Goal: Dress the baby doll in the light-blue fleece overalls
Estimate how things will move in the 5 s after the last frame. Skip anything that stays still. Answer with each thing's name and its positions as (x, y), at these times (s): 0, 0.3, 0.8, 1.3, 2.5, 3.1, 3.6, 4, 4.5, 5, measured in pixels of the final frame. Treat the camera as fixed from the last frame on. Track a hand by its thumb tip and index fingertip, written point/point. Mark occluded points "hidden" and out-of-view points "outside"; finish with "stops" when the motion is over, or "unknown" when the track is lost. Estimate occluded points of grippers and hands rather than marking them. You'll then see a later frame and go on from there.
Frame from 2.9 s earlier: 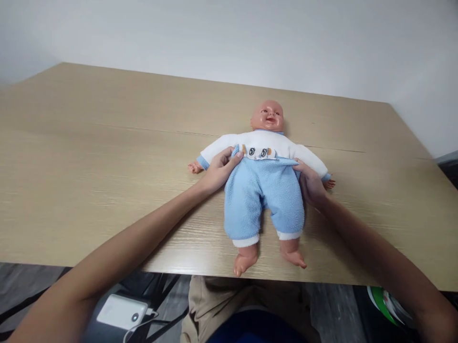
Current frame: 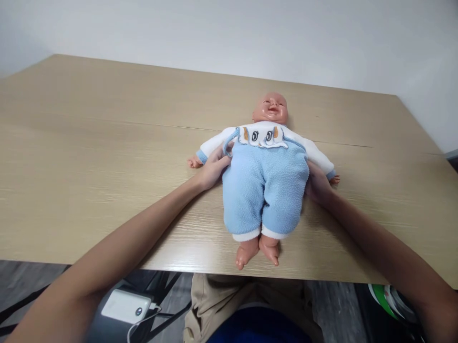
left hand: (238, 155)/(239, 153) (236, 154)/(232, 149) (241, 146)/(237, 141) (239, 144)/(244, 150) (238, 160)/(231, 160) (242, 151)/(245, 148) (238, 146)/(237, 149) unknown
right hand: (295, 159)/(290, 167) (297, 167)/(299, 164) (293, 152)/(296, 159) (297, 152)/(289, 154) (291, 184)/(291, 174) (299, 166)/(301, 171) (293, 162)/(295, 167) (293, 161)/(295, 167) (294, 161)/(296, 167) (296, 167)/(299, 164)

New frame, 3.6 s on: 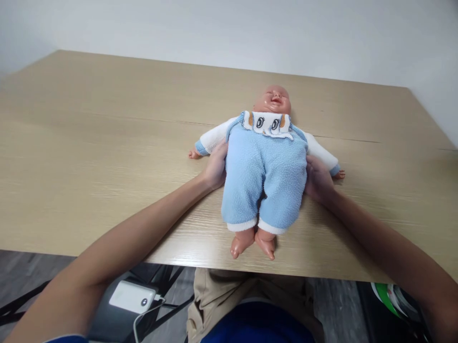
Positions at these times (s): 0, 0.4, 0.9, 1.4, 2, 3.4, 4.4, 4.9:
baby doll in white top: (268, 142) (269, 143) (270, 144) (268, 148) (267, 152) (266, 150) (266, 153) (265, 153)
light-blue fleece overalls: (266, 171) (267, 173) (269, 175) (268, 178) (266, 180) (265, 180) (263, 182) (262, 183)

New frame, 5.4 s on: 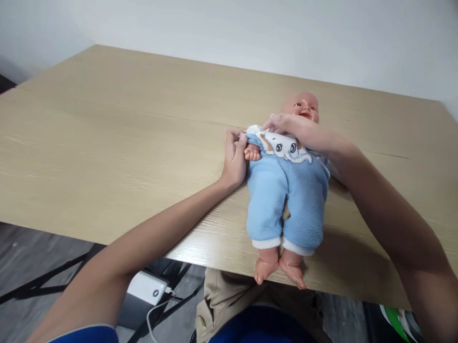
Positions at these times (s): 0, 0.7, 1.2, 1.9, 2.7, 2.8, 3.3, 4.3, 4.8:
right hand: (265, 120)/(261, 135) (264, 138)/(272, 138) (270, 131)/(278, 133) (279, 127)/(282, 130) (274, 129)/(281, 131) (274, 128)/(282, 131) (281, 122)/(287, 129) (277, 135)/(288, 136) (279, 134)/(289, 136)

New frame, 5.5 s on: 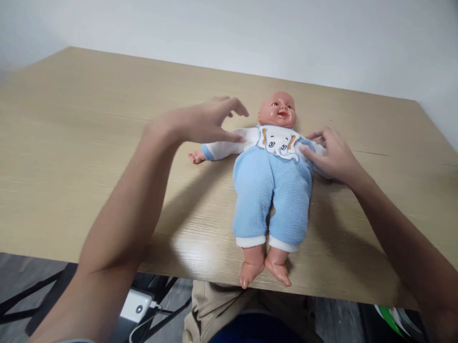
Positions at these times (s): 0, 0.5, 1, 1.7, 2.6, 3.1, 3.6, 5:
baby doll in white top: (276, 158) (272, 161) (273, 163) (273, 163) (271, 162) (271, 164) (273, 164) (273, 168)
light-blue fleece overalls: (273, 187) (268, 189) (270, 192) (271, 191) (271, 190) (269, 194) (270, 194) (265, 194)
left hand: (246, 143)/(247, 120) (305, 144)/(306, 141) (324, 147)/(321, 146) (313, 131)/(305, 140) (300, 135)/(299, 131) (297, 130)/(303, 122) (299, 137)/(302, 133) (309, 149)/(304, 149)
right hand: (300, 147)/(306, 141) (334, 180)/(337, 169) (329, 152)/(342, 142) (312, 151)/(309, 156) unknown

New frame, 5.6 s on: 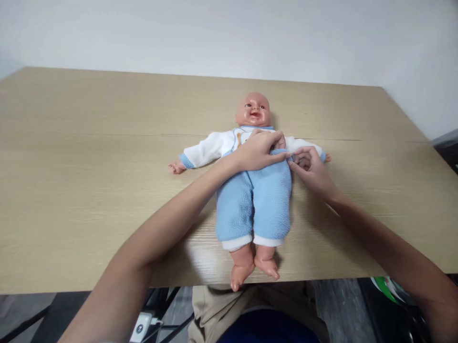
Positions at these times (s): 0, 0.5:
left hand: (289, 154)/(280, 152) (300, 153)/(298, 141)
right hand: (285, 161)/(295, 155) (308, 164)/(313, 153)

